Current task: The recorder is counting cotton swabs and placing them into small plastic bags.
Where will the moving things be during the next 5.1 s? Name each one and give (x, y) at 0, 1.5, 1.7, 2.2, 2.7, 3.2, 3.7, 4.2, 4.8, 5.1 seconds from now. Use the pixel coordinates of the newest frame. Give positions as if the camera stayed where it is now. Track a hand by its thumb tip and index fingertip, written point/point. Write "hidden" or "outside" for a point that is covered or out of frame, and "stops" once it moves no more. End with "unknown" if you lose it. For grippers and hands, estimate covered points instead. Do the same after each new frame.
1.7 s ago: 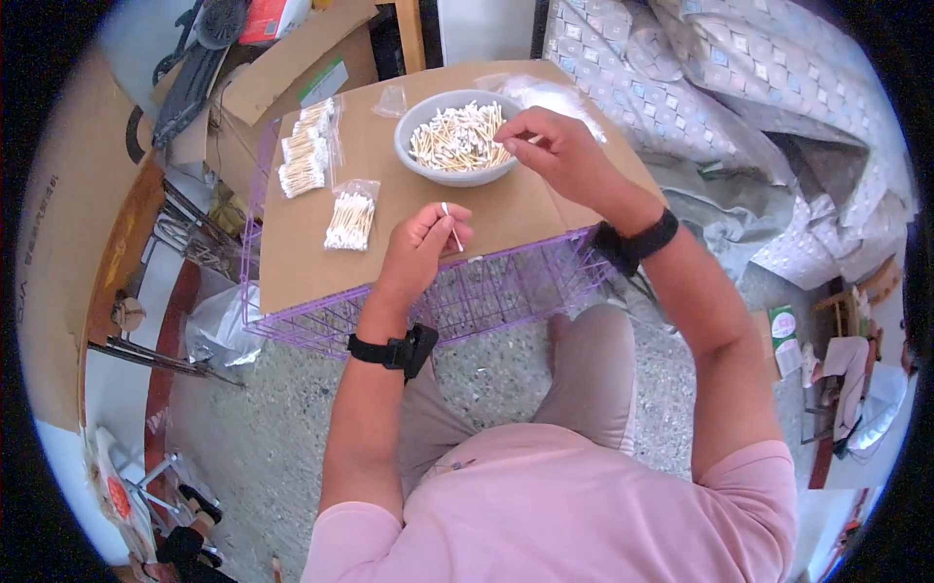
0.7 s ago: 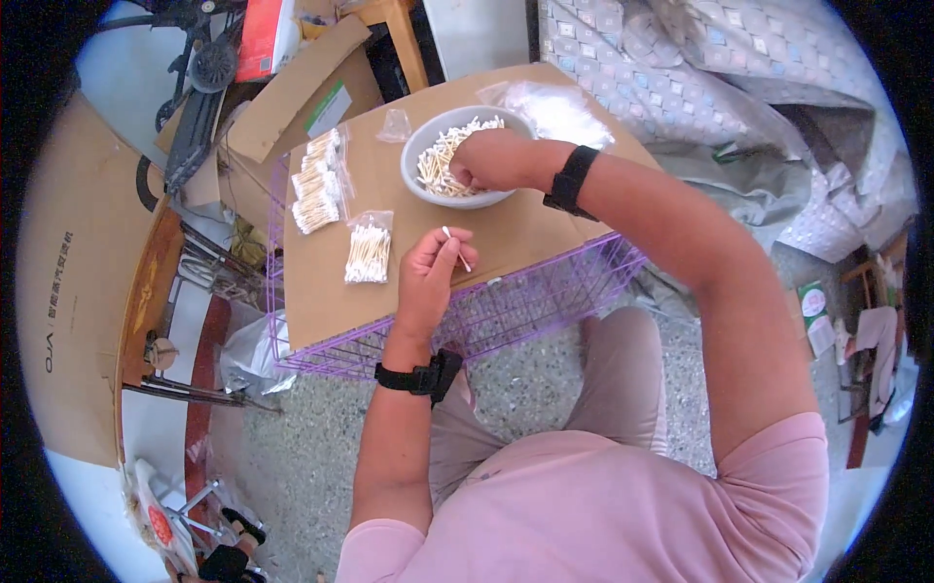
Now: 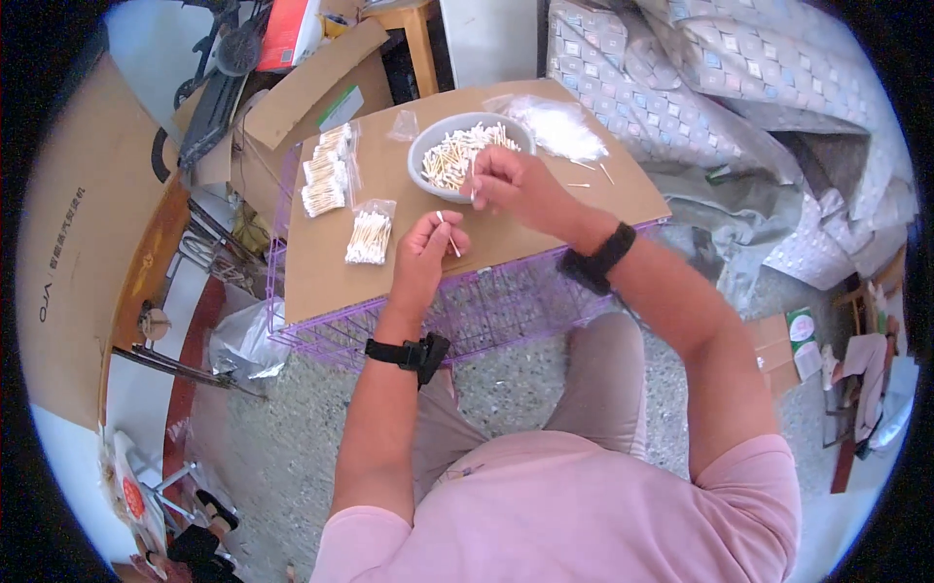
small bunch of cotton swabs: (448, 233) (432, 233) (433, 234) (459, 325) (484, 370) (475, 360) (468, 355) (477, 353) (480, 356) (487, 363)
wooden cotton swab: (473, 181) (460, 228) (461, 228) (511, 314) (510, 351) (514, 373) (505, 363) (507, 358) (521, 350) (527, 357)
left hand: (448, 225)/(461, 221) (457, 224)/(461, 219) (454, 225)/(460, 224) (484, 319)/(492, 315) (513, 369)/(514, 367) (501, 357)/(508, 353) (490, 351)/(499, 348) (501, 349)/(510, 348) (508, 355)/(514, 348) (517, 366)/(520, 360)
right hand: (476, 183)/(476, 186) (467, 236)/(473, 230) (467, 239)/(475, 233) (515, 315)/(518, 311) (512, 356)/(514, 355) (512, 372)/(514, 380) (514, 377)/(514, 388) (519, 375)/(519, 378) (535, 352)/(537, 350) (535, 350)/(537, 349)

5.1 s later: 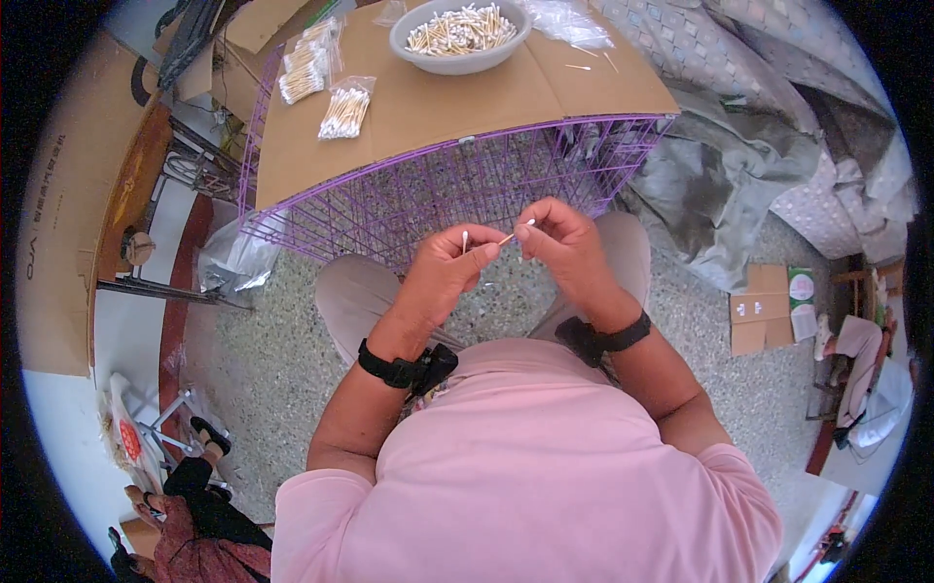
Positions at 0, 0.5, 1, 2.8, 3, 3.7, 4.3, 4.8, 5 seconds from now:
small bunch of cotton swabs: (464, 243) (473, 241) (481, 249) (360, 240) (361, 238) (387, 204) (426, 227) (439, 230) (444, 235)
wooden cotton swab: hidden hidden hidden hidden hidden (461, 189) (474, 256) (486, 257) (487, 255)
left hand: (498, 248)/(502, 243) (493, 237)/(504, 248) (490, 229)/(519, 244) (363, 236)/(380, 236) (364, 234)/(382, 236) (410, 201)/(430, 193) (456, 229)/(475, 225) (461, 227)/(483, 234) (476, 234)/(488, 239)
right hand: (518, 230)/(521, 229) (516, 222)/(508, 220) (521, 215)/(515, 215) (460, 37)/(463, 40) (457, 31)/(458, 33) (461, 182)/(453, 186) (480, 257)/(473, 270) (491, 268)/(486, 274) (488, 270)/(490, 271)

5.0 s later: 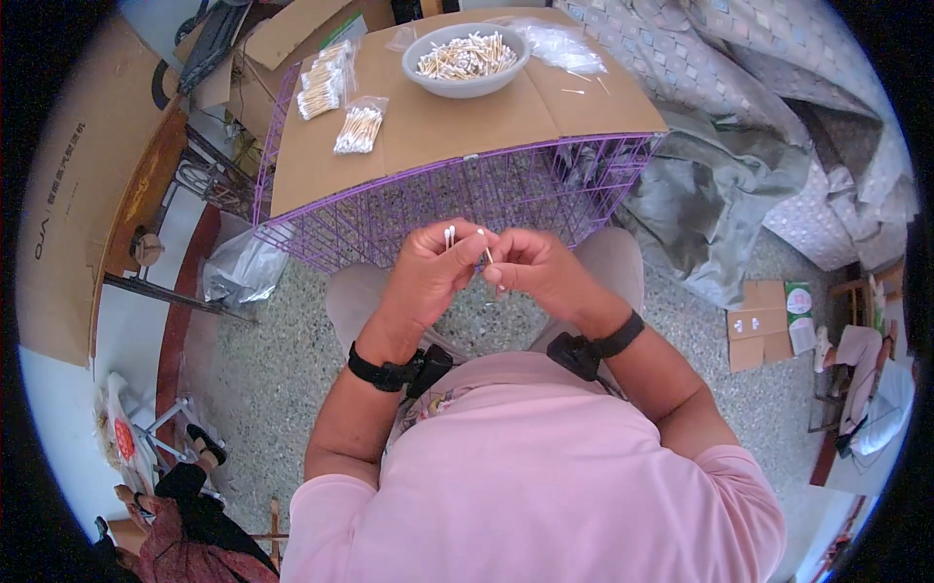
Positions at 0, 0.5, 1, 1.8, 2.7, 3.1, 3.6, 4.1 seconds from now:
small bunch of cotton swabs: (450, 239) (450, 234) (464, 243) (430, 233) stops
wooden cotton swab: (489, 258) (487, 251) (495, 262) (491, 223) (487, 243) stops
left hand: (479, 238)/(490, 244) (477, 233)/(488, 238) (491, 244)/(498, 256) (461, 230)/(472, 213) (472, 230)/(480, 226) stops
right hand: (489, 271)/(491, 274) (491, 256)/(488, 265) (500, 230)/(491, 227) (524, 220)/(520, 221) (498, 253)/(493, 261) stops

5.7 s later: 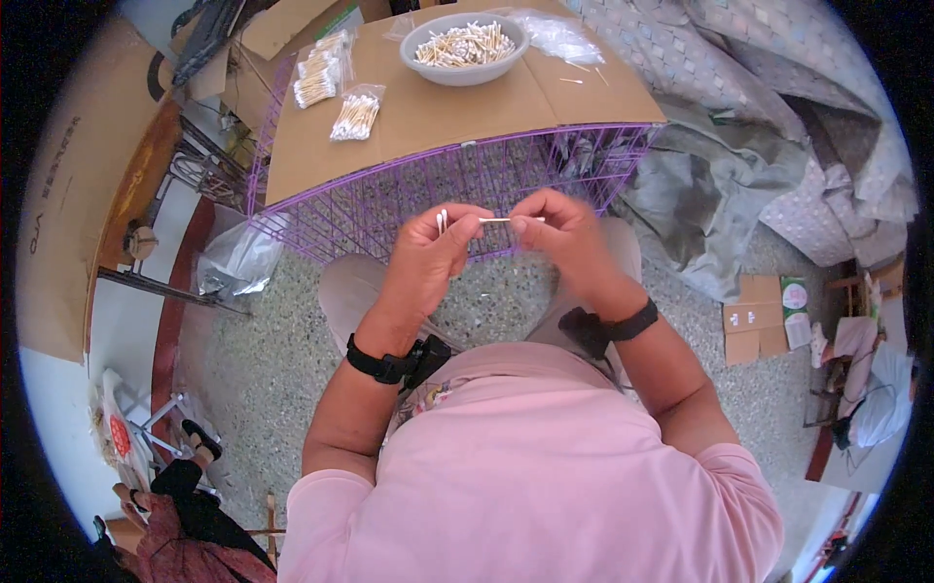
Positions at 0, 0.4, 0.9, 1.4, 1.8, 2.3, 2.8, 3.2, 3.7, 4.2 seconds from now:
small bunch of cotton swabs: (442, 224) (459, 247) (489, 259) (446, 239) (423, 229) (429, 241) (410, 259) (361, 257) (357, 280) (370, 274)
wooden cotton swab: (509, 220) (523, 241) (516, 242) (463, 228) hidden hidden hidden hidden hidden hidden
wooden cotton swab: hidden hidden hidden hidden hidden hidden hidden (448, 61) (441, 164) (437, 275)
left hand: (471, 220)/(485, 220) (473, 216)/(508, 234) (500, 229)/(513, 266) (457, 212)/(480, 243) (437, 225)/(460, 241) (439, 239)/(456, 256) (422, 255)/(439, 272) (377, 253)/(392, 262) (384, 272)/(392, 284) (409, 265)/(411, 257)
right hand: (512, 228)/(512, 229) (530, 233)/(533, 233) (523, 251)/(525, 237) (480, 204)/(483, 195) (481, 111)/(482, 108) (447, 37)/(438, 33) (422, 35)/(430, 33) (473, 52)/(473, 52) (413, 282)/(410, 269) (462, 291)/(464, 284)

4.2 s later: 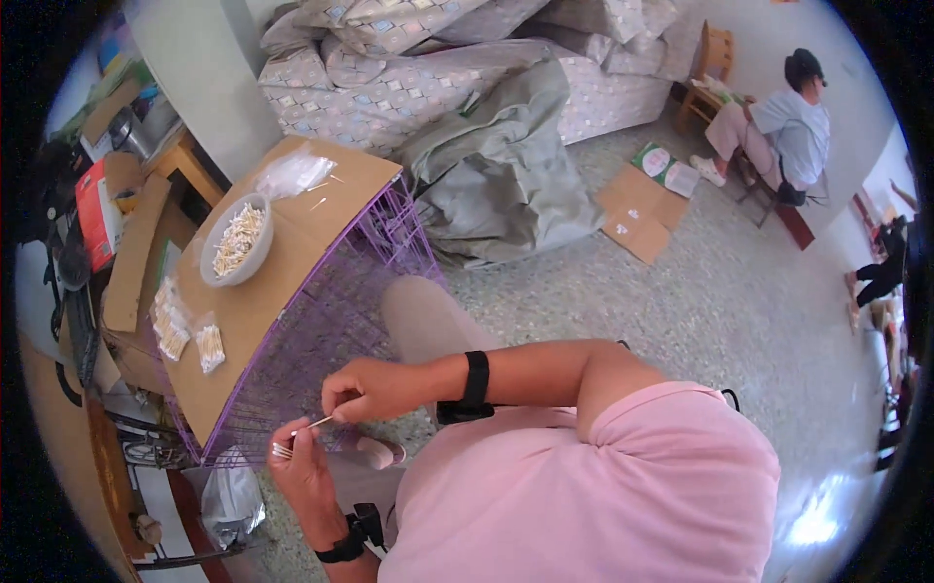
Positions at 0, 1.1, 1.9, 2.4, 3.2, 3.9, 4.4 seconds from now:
small bunch of cotton swabs: (282, 452) (355, 372) (346, 364) (341, 359) (350, 374) (365, 379) (365, 383)
wooden cotton swab: (320, 423) (385, 338) (395, 316) (386, 336) (373, 369) (369, 372) hidden
left hand: (299, 429)/(298, 423) (383, 355)/(386, 356) (391, 311)/(398, 327) (377, 340)/(383, 352) (358, 357)/(384, 365) (373, 365)/(398, 382) (372, 370)/(390, 397)
right hand: (340, 421)/(340, 415) (391, 340)/(393, 342) (404, 320)/(404, 337) (392, 367)/(397, 357) (367, 346)/(360, 348) (371, 359)/(365, 361) (375, 368)/(363, 370)

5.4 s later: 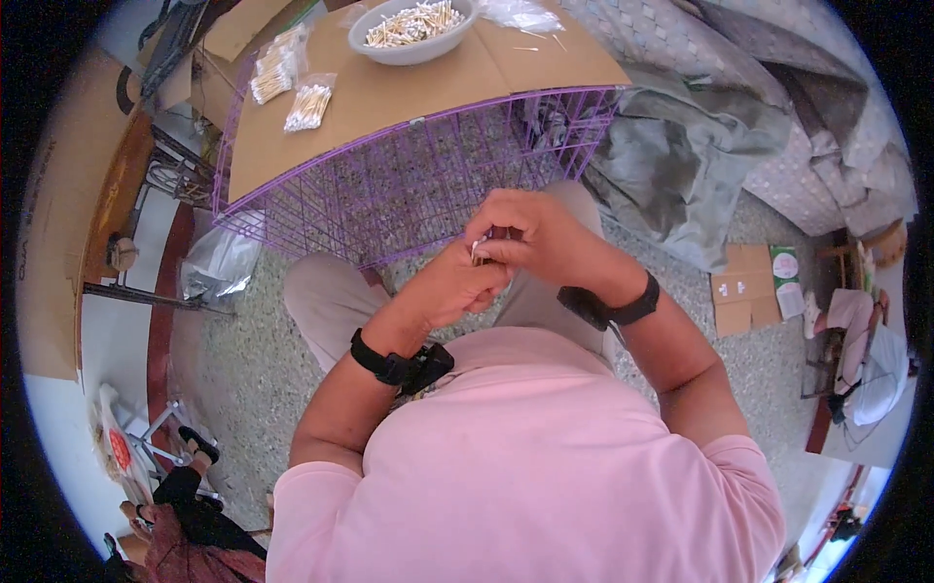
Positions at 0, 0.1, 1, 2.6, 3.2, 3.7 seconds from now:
small bunch of cotton swabs: (477, 254) (475, 253) (422, 213) (371, 221) (373, 216) (302, 262)
left hand: (509, 273)/(506, 265) (505, 265)/(503, 266) (423, 220)/(442, 231) (371, 224)/(387, 231) (373, 222)/(388, 230) (307, 264)/(328, 263)
right hand: (484, 253)/(479, 243) (484, 246)/(481, 237) (474, 211)/(474, 205) (400, 20)/(393, 21) outside (490, 188)/(487, 189)

